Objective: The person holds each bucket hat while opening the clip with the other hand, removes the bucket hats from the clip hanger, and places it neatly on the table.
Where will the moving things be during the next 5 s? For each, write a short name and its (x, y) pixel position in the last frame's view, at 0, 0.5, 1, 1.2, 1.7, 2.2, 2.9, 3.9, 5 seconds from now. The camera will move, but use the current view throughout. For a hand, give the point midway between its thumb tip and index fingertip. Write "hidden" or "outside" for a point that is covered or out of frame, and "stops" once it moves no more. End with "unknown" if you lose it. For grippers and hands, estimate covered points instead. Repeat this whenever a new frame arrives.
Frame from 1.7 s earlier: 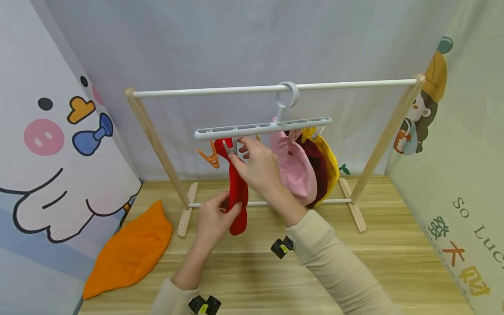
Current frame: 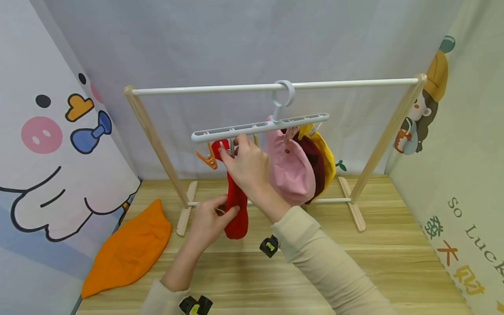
red bucket hat: (236, 199) (234, 198) (235, 202) (235, 204) (235, 204) (235, 207) (237, 214) (226, 216) (218, 229)
left hand: (235, 203) (233, 202) (232, 198) (230, 197) (231, 196) (230, 197) (229, 198) (218, 200) (208, 210)

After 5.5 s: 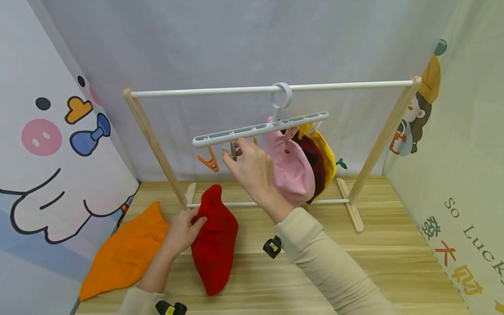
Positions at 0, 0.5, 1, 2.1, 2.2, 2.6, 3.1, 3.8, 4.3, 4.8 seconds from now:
red bucket hat: (215, 239) (216, 244) (213, 250) (205, 255) (203, 255) (200, 255) (197, 257) stops
left hand: (206, 215) (206, 218) (203, 220) (185, 229) (182, 228) (174, 229) (172, 235) (172, 238) (171, 246) (167, 246)

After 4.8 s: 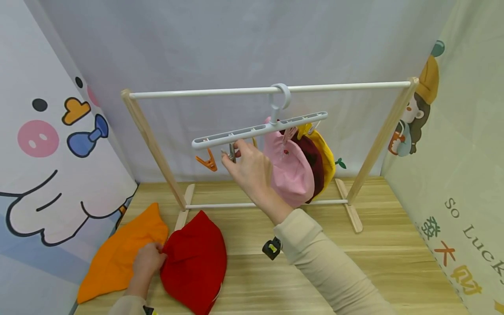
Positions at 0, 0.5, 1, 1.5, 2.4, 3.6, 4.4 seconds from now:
gray clip hanger: (260, 129) (260, 129) (260, 129) (258, 129) (255, 129) (252, 128) (250, 127)
left hand: (166, 248) (163, 249) (162, 247) (160, 247) (165, 237) (183, 224) (194, 220)

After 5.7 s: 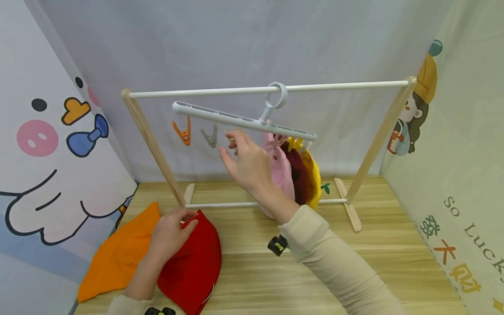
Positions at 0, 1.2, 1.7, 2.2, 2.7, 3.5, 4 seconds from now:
pink bucket hat: (280, 174) (280, 174) (280, 174) (280, 174) (280, 174) (271, 178) (270, 178)
left hand: (197, 215) (202, 211) (206, 209) (216, 207) (227, 203) (233, 198) (235, 194)
right hand: (223, 143) (251, 150) (263, 155) (270, 157) (275, 163) (277, 173) (276, 177)

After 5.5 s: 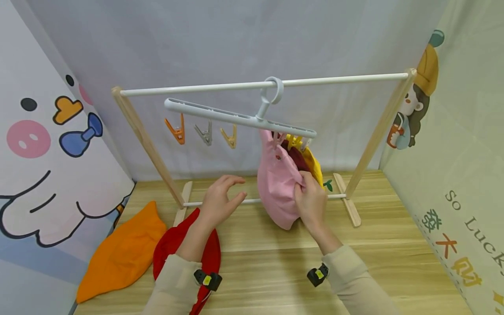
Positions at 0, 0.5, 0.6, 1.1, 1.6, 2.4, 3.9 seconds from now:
pink bucket hat: (278, 184) (283, 186) (283, 186) (285, 188) (287, 189) (288, 193) (289, 202)
left hand: (242, 185) (246, 184) (247, 183) (251, 180) (256, 177) (260, 165) (271, 146)

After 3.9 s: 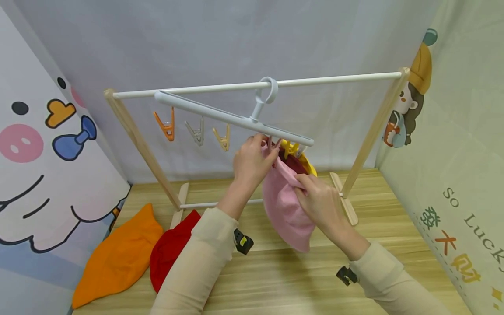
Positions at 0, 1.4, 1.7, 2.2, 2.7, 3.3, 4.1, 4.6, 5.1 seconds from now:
pink bucket hat: (285, 203) (286, 207) (286, 208) (286, 208) (286, 209) (289, 211) (294, 221) (289, 228) (283, 235)
gray clip hanger: (237, 120) (248, 119) stops
left hand: (267, 147) (275, 146) stops
right hand: (291, 181) (284, 187) (284, 189) (285, 190) (288, 190) (292, 188) (292, 193) (288, 197) (282, 203)

